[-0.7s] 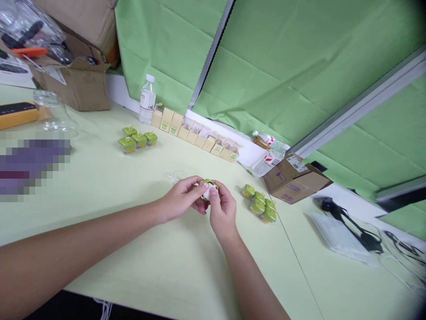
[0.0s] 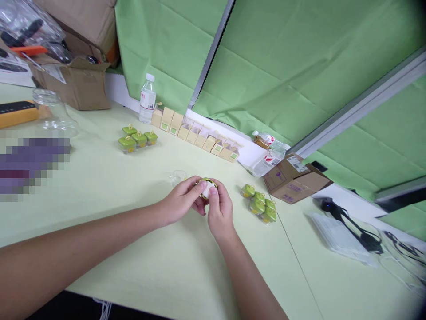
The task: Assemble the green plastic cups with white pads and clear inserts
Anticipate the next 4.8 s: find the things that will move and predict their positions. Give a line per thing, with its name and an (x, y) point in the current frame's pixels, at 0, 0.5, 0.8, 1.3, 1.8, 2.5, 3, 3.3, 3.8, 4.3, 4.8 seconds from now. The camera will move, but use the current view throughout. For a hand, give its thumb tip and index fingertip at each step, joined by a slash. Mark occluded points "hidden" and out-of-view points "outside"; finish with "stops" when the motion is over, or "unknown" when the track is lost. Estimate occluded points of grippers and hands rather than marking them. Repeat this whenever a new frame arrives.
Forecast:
white pad: (208, 189) (211, 191) (209, 190) (211, 192) (210, 193) (204, 187) stops
left hand: (208, 183)/(209, 191) (209, 186)/(209, 194) (208, 180)/(208, 189) (210, 184)/(209, 189) (210, 186)/(207, 192) (203, 173)/(205, 188) stops
right hand: (212, 188)/(205, 183) (210, 188)/(205, 184) (217, 188)/(206, 179) (209, 193)/(204, 182) (207, 194)/(204, 184) (203, 192)/(203, 181) stops

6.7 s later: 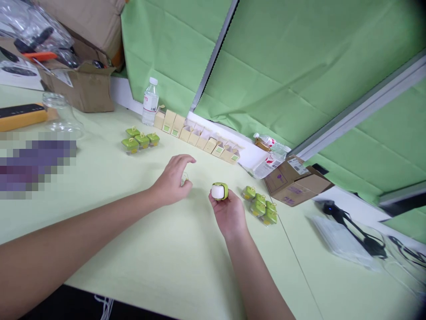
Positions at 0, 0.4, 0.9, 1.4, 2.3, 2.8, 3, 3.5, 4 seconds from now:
green plastic cup lid: (221, 189) (215, 189) (210, 192) (210, 191) (210, 192) (206, 194) (203, 194) (196, 198) (193, 201)
clear plastic cup: (188, 185) (191, 188) (196, 203) (197, 203) (198, 204) (194, 204) (195, 205) (192, 207) (190, 208)
left hand: (189, 181)/(196, 164) (185, 197)/(202, 178) (193, 216)/(208, 191) (198, 218)/(203, 181) (204, 222)/(206, 179) (193, 214)/(201, 196) stops
right hand: (224, 188)/(222, 186) (223, 183)/(222, 187) (217, 186)/(215, 187) (219, 185)/(217, 187) (218, 185)/(216, 188) (214, 186)/(212, 189) (211, 188)/(209, 190) (203, 191)/(200, 192) (197, 194)/(195, 195)

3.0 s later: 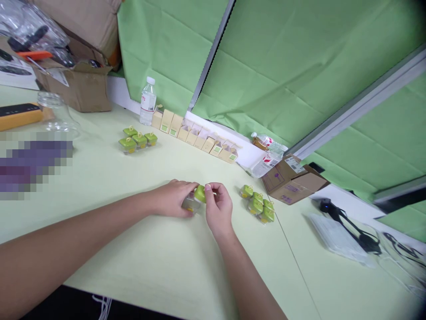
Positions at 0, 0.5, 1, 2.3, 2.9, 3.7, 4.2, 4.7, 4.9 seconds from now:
green plastic cup lid: (200, 193) (194, 197) (190, 200) (245, 194) (247, 198) stops
clear plastic cup: (192, 204) (190, 206) (188, 207) (242, 201) (243, 202) stops
green plastic cup lid: (128, 142) (128, 142) (128, 142) (128, 142) (128, 142) (183, 183) (194, 196) (210, 186) (228, 189)
white pad: hidden hidden hidden hidden hidden hidden hidden (206, 191) (225, 194)
clear plastic cup: (129, 149) (129, 149) (129, 149) (129, 149) (129, 149) (182, 190) (190, 203) (190, 188) (181, 180)
left hand: (192, 212)/(197, 199) (192, 213)/(197, 198) (192, 212)/(197, 198) (193, 207)/(198, 190) (166, 148)/(164, 135) (181, 192)/(187, 174) (192, 206)/(201, 191) (193, 197)/(197, 180) (185, 185)/(189, 174)
right hand: (208, 187)/(207, 189) (201, 190)/(198, 191) (195, 193)/(193, 194) (250, 195)/(245, 194) (220, 190)/(215, 184) (205, 193)/(202, 191) (200, 192)/(196, 191) (219, 181)/(216, 183) (232, 182)/(231, 184)

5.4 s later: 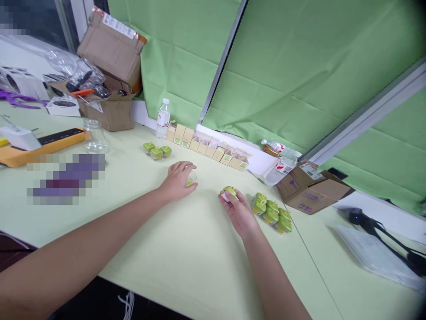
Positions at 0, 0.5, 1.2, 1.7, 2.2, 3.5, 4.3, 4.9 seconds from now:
green plastic cup lid: (229, 192) (211, 200) (213, 200) (213, 200) (213, 200) hidden (203, 200) (206, 201)
white pad: (225, 196) (219, 201) (209, 209) (209, 208) (209, 208) hidden hidden (221, 205)
left hand: (194, 184)/(197, 170) (204, 205)/(221, 196) (206, 195)/(219, 174) unknown
right hand: (225, 192)/(228, 190) (209, 202)/(208, 196) (208, 205)/(208, 197) (208, 205)/(207, 197) (208, 205)/(207, 197) (207, 209)/(205, 205) (215, 206)/(213, 204) (218, 208)/(219, 205)

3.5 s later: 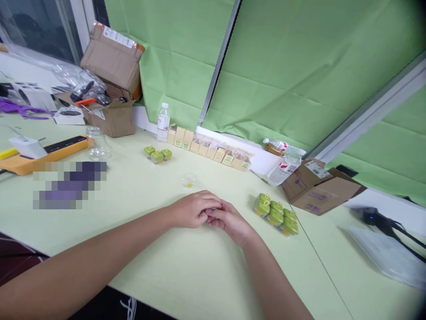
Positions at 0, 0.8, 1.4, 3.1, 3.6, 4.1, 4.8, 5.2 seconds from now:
left hand: (205, 212)/(227, 211) (203, 209)/(210, 200) (209, 207)/(210, 199) unknown
right hand: (207, 211)/(206, 208) (216, 209)/(214, 206) (220, 210)/(221, 207) (225, 202)/(225, 193) (222, 203)/(221, 196) (220, 205)/(218, 196) (218, 206)/(215, 199) (218, 206)/(215, 199)

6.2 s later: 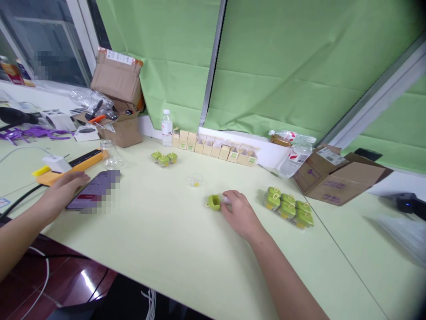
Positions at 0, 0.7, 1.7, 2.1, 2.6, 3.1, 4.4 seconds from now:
green plastic cup lid: (214, 203) (215, 204) (218, 187) (222, 187) stops
right hand: (225, 203)/(221, 197) (230, 204)/(222, 195) (226, 197)/(225, 188) (223, 194)/(226, 190) (230, 189)/(229, 186) (229, 190)/(228, 190) (226, 193)/(227, 184)

